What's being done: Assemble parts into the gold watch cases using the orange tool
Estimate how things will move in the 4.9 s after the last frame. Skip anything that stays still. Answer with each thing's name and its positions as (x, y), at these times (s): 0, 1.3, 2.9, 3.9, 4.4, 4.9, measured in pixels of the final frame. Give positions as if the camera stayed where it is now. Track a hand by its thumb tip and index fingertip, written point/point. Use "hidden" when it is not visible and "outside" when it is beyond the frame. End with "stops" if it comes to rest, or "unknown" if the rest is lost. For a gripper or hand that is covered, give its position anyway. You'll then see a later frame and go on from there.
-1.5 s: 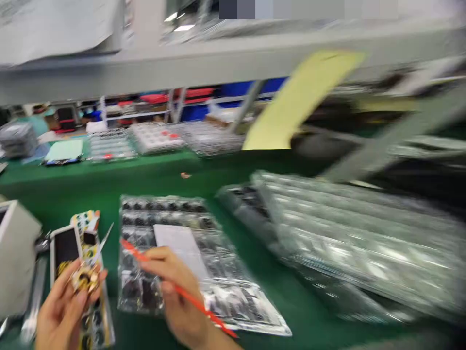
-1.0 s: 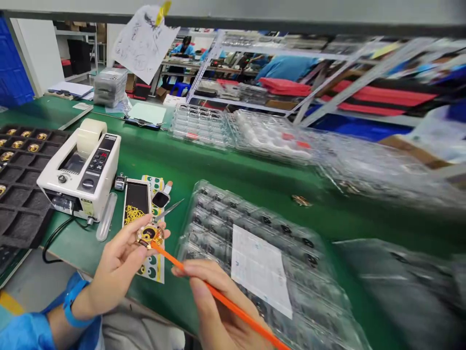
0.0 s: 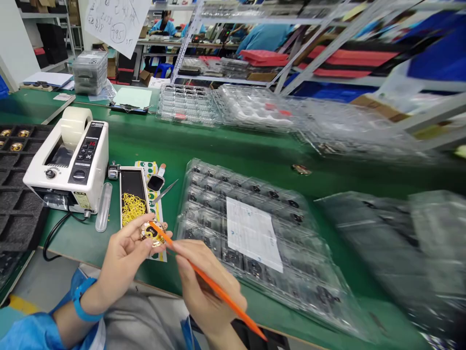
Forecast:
orange stick tool: (208, 280) (210, 280) (248, 261) (230, 311) (193, 294) (197, 245)
gold watch case: (152, 233) (180, 249) (161, 241) (168, 250) (148, 237) (150, 240)
small dark watch module: hidden hidden hidden (177, 272) (155, 260) (152, 241)
left hand: (158, 235)/(158, 215) (179, 254)/(195, 236) (165, 247)/(165, 229) (172, 250)/(174, 274) (152, 245)/(154, 263) (146, 248)/(155, 224)
right hand: (177, 254)/(167, 248) (194, 248)/(188, 249) (250, 264)/(262, 272) (207, 277)/(181, 275) (175, 273)/(158, 270) (158, 237)/(157, 246)

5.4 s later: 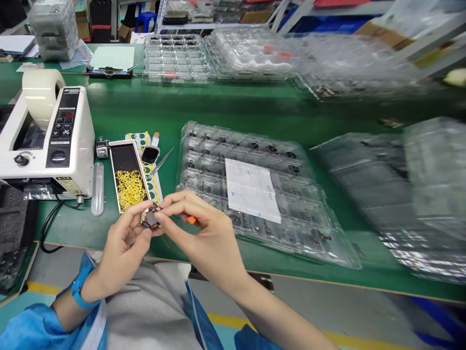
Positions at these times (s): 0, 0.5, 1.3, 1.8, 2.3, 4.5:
orange stick tool: (191, 220) (177, 220) (193, 253) (197, 253) (220, 241) (197, 243)
gold watch case: (151, 218) (151, 217) (151, 223) (154, 225) (150, 231) (168, 243)
left hand: (156, 226)/(157, 205) (159, 215)/(149, 209) (164, 226)/(158, 210) (158, 229)/(167, 215) (166, 225)/(152, 226) (82, 209)/(86, 232)
right hand: (158, 212)/(158, 224) (157, 211)/(158, 218) (166, 226)/(158, 222) (168, 227)/(162, 224) (180, 223)/(172, 226) (186, 237)/(174, 248)

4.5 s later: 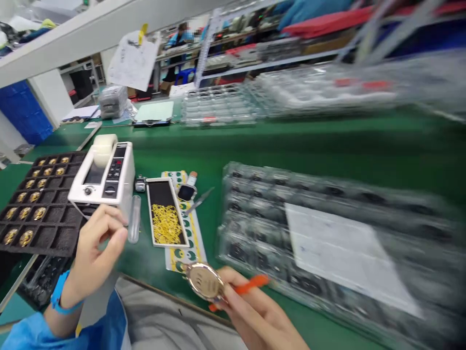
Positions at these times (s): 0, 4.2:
orange stick tool: (240, 291) (216, 289)
gold watch case: (205, 282) (278, 162)
gold watch case: (60, 171) (155, 237)
left hand: (129, 225)/(129, 243) (155, 246)/(157, 227)
right hand: (224, 279)/(213, 291) (201, 279)/(189, 277)

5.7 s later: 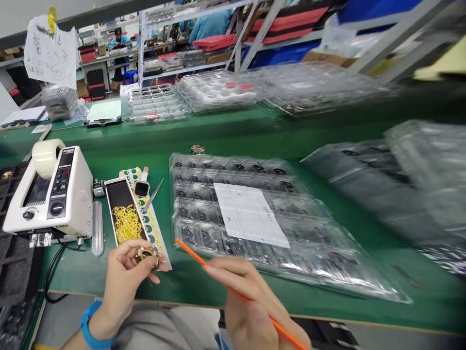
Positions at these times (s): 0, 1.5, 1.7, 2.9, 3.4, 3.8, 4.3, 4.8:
orange stick tool: (240, 294) (160, 270) (152, 286) (319, 198) (283, 173) (302, 176) (208, 271) (185, 262)
gold watch case: (147, 258) (118, 254) (123, 254) hidden hidden hidden (157, 263) (149, 266)
small dark watch module: hidden hidden hidden hidden hidden hidden (163, 268) (149, 267)
left hand: (160, 252)/(151, 245) (120, 265)/(117, 241) (125, 265)/(125, 240) unknown
right hand: (245, 295)/(202, 270) (132, 255)/(129, 255) (130, 262)/(124, 268) (302, 198)/(288, 197) (280, 175)/(281, 169) (292, 176)/(272, 172) (169, 264)/(173, 278) (154, 261)/(157, 275)

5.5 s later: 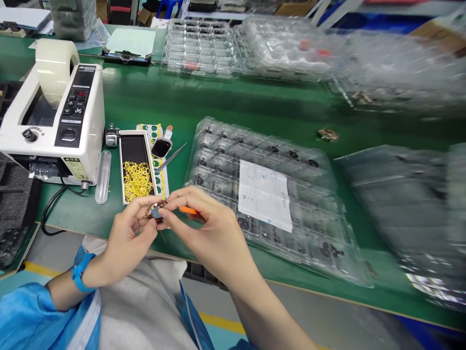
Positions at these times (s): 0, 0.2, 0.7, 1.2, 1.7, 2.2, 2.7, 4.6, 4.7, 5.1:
orange stick tool: (189, 210) (183, 210) (179, 204) (182, 219) (186, 237) (187, 238) (190, 244) hidden hidden (200, 235)
gold watch case: (157, 212) (155, 210) (152, 208) (141, 217) (147, 218) (149, 221) (151, 217) hidden hidden (172, 241)
piece of clear tape: hidden hidden hidden hidden hidden hidden hidden hidden (117, 211) (175, 243)
left hand: (159, 220)/(163, 203) (161, 216)/(161, 202) (159, 206)/(156, 199) (156, 213)/(141, 217) (155, 216)/(159, 202) (149, 219)/(162, 206) (155, 213)/(147, 209) (67, 175)/(72, 192) (104, 197)/(99, 219) (171, 239)/(165, 256)

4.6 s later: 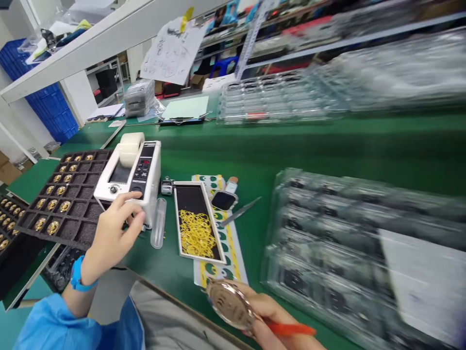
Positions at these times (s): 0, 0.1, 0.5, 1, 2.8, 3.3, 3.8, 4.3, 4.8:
orange stick tool: hidden hidden (293, 322) (293, 327) (290, 171) outside hidden (306, 347) (271, 316)
gold watch case: hidden hidden (248, 316) (248, 321) (270, 144) stops
gold watch case: hidden hidden hidden hidden hidden hidden (192, 257) (206, 254) (221, 251)
piece of clear tape: hidden (178, 253) (251, 317) (249, 323) hidden hidden hidden hidden hidden
left hand: (139, 216)/(141, 228) (167, 238)/(162, 255) (244, 308)/(236, 328) (239, 313)/(227, 328) unknown

